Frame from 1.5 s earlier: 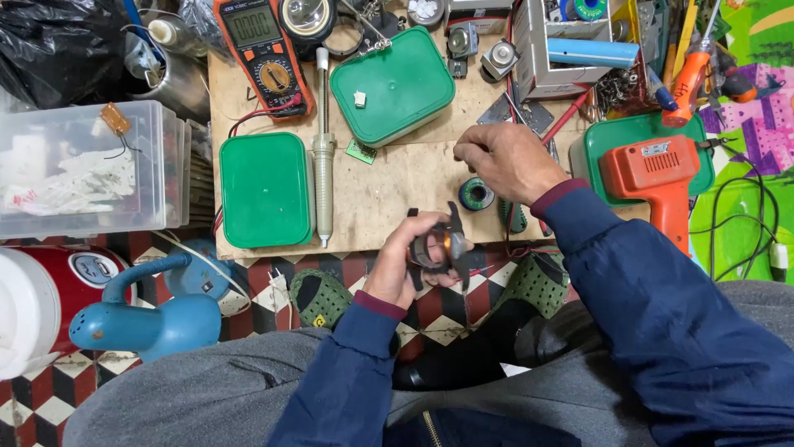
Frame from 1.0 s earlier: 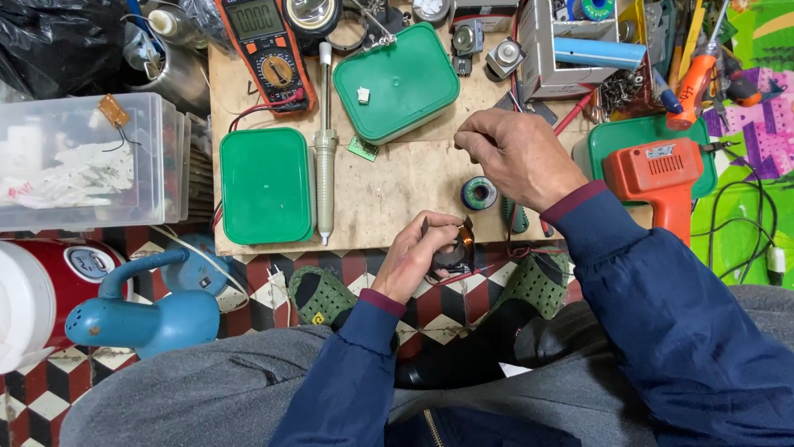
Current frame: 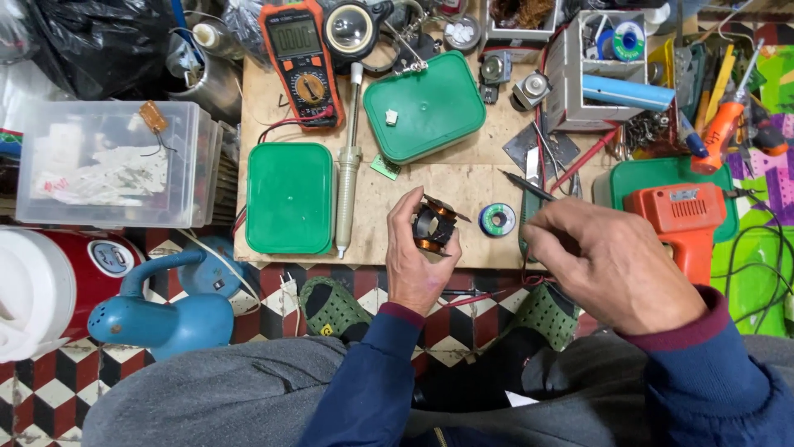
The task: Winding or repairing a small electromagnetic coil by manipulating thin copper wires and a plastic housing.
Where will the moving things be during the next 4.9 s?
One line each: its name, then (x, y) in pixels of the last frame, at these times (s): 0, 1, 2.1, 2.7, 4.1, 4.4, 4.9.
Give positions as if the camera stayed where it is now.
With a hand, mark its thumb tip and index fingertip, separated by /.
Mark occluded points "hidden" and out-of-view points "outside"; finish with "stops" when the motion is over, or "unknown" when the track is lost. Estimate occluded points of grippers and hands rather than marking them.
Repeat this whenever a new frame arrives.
black plastic coil housing with copper windings: (435, 225) (437, 220) (450, 239) (458, 246) (440, 233) (450, 240) (481, 261)
left hand: (453, 238)/(417, 190) (448, 228)/(432, 208) (456, 219)/(459, 220) (479, 259)/(469, 232) (436, 214)/(439, 218) (447, 217)/(453, 221) (495, 280)/(489, 235)
right hand: (539, 241)/(539, 246) (527, 255)/(532, 261) (476, 218)/(465, 231) (478, 183)/(473, 194) (492, 265)/(492, 275) (492, 249)/(478, 258) (489, 200)/(478, 209)

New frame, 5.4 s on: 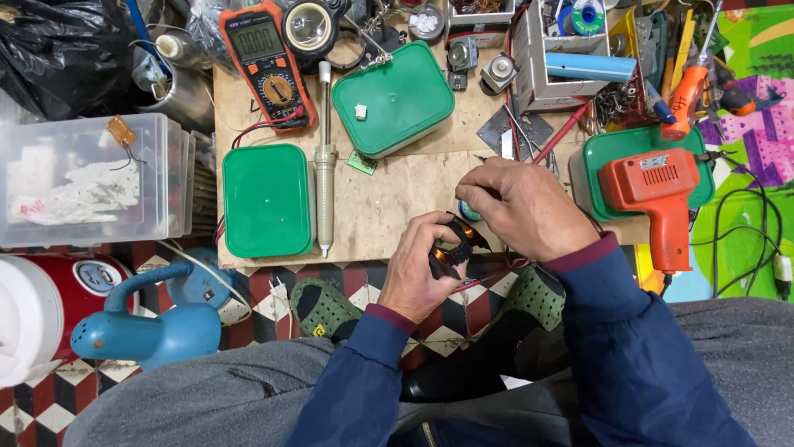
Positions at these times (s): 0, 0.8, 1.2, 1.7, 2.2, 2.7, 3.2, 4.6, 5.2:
black plastic coil housing with copper windings: (454, 246) (428, 224) (425, 220) (420, 220) (435, 234) (426, 232) (421, 229) (372, 208) (373, 208)
left hand: (465, 262)/(454, 239) (442, 232)/(421, 217) (430, 220)/(411, 207) (417, 212)/(408, 206) (433, 226)/(427, 214) (422, 215)/(425, 209) (424, 222)/(421, 210) (346, 198)/(375, 191) (342, 199)/(376, 193)
right hand: (469, 184)/(457, 199) (481, 236)/(480, 252) (470, 252)/(472, 262) (469, 242)/(462, 252) (431, 173)/(432, 189) (440, 150)/(433, 161) (424, 142)/(432, 153) (476, 166)/(489, 166) (473, 181)/(486, 188)

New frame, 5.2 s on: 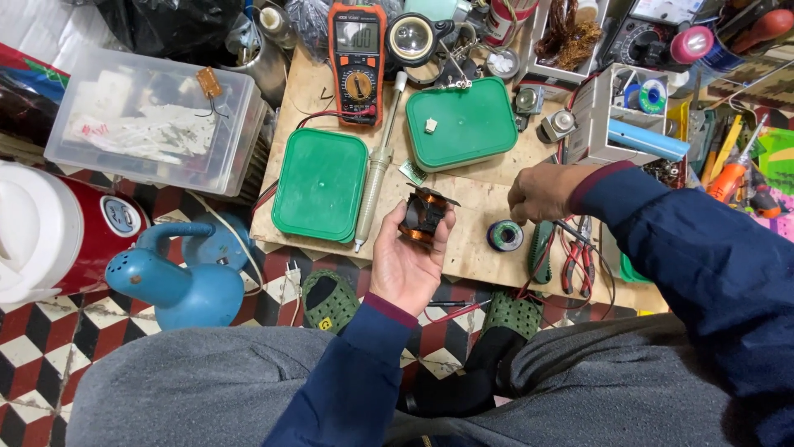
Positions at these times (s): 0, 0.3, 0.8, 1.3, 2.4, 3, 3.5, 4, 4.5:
black plastic coil housing with copper windings: (424, 215) (434, 218) (473, 255) (470, 256) (426, 216) (448, 220) (479, 247) (484, 257) (479, 251)
left hand: (400, 199)/(429, 202) (412, 200)/(442, 205) (471, 238)/(476, 236) (478, 250)/(470, 230) (429, 218)/(422, 204) (445, 214)/(449, 217) (486, 246)/(484, 233) (489, 276)/(491, 238) (486, 272)/(484, 235)
right hand: (515, 214)/(524, 224) (512, 209)/(518, 217) (484, 164)/(485, 169) (484, 142)/(483, 154) (507, 242)/(501, 247) (512, 253)/(511, 267) (507, 216)/(500, 225) (509, 199)/(504, 209) (514, 198)/(513, 211)

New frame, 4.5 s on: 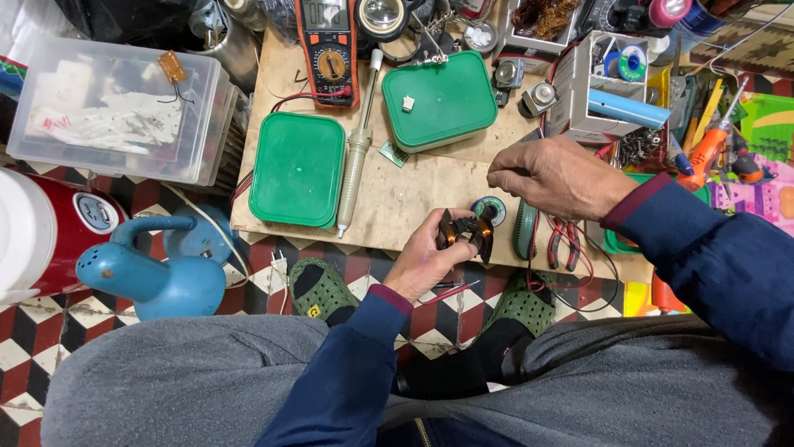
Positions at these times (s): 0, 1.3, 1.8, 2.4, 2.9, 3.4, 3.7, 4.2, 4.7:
black plastic coil housing with copper windings: (465, 235) (434, 208) (449, 210) (485, 254) (481, 244) (464, 232) (443, 211) (428, 196) (427, 193)
left hand: (472, 255)/(469, 218) (426, 202)/(426, 201) (434, 201)/(443, 203) (494, 264)/(493, 238) (494, 265)/(484, 231) (477, 255)/(459, 226) (455, 240)/(439, 215) (451, 221)/(425, 204) (445, 219)/(423, 199)
right hand: (497, 177)/(497, 191) (487, 229)/(490, 241) (487, 225)/(493, 242) (494, 184)/(485, 193) (505, 172)/(492, 179) (512, 176)/(507, 197) (507, 203)/(499, 204) (505, 212)/(497, 221) (509, 198)/(505, 207)

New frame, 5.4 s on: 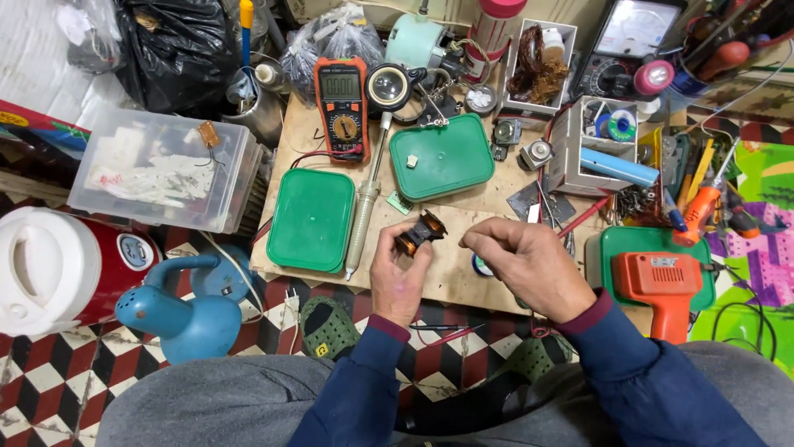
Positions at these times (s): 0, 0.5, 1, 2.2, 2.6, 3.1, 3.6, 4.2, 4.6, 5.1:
black plastic coil housing with copper windings: (419, 233) (428, 235) (428, 240) (422, 239) (430, 247) (426, 253) (432, 257) (442, 276) (429, 262) (418, 256)
left hand: (428, 246)/(415, 229) (439, 249)/(427, 234) (437, 250)/(426, 231) (430, 250)/(416, 232) (426, 243)/(420, 236) (418, 239)/(419, 235) (431, 243)/(434, 240) (448, 265)/(447, 259) (430, 250)/(428, 249) (418, 242)/(418, 243)
right hand: (475, 239)/(464, 249) (484, 264)/(471, 272) (486, 269)/(473, 274) (488, 274)/(474, 278) (475, 276)/(464, 280) (462, 272)/(453, 281) (455, 230)/(450, 244) (456, 220)/(463, 236) (461, 255)/(468, 281) (456, 291)/(465, 305)

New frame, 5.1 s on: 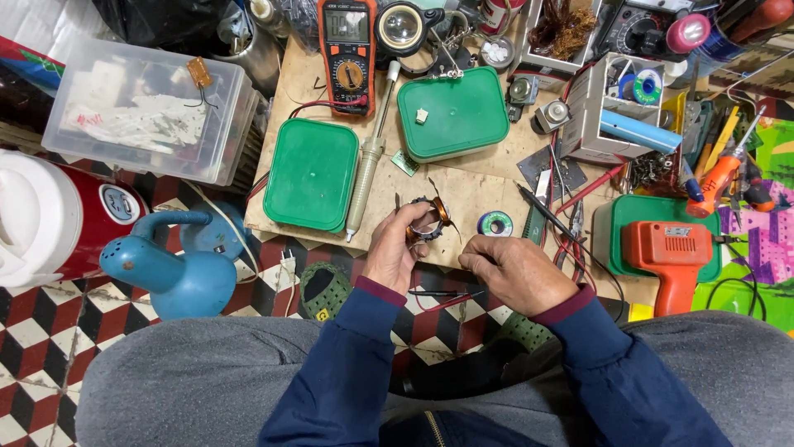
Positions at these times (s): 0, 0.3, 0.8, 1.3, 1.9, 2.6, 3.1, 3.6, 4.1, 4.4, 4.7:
black plastic coil housing with copper windings: (424, 220) (430, 220) (447, 231) (460, 239) (461, 233) (453, 207) (451, 206) (449, 209) (451, 210) (449, 212) (444, 214)
left hand: (426, 205)/(424, 206) (429, 203)/(427, 206) (450, 219)/(449, 210) (460, 237)/(461, 218) (472, 247)/(464, 218) (460, 222)/(454, 207) (454, 221)/(454, 212) (457, 218)/(447, 199) (459, 221)/(446, 197) (447, 211)/(429, 191) (440, 205)/(425, 194)
right hand: (465, 257)/(473, 272) (461, 257)/(464, 274) (475, 215)/(470, 231) (475, 189)/(467, 189) (484, 194)/(472, 199) (491, 235)/(473, 241) (486, 250)/(467, 248) (497, 242)/(482, 241) stops

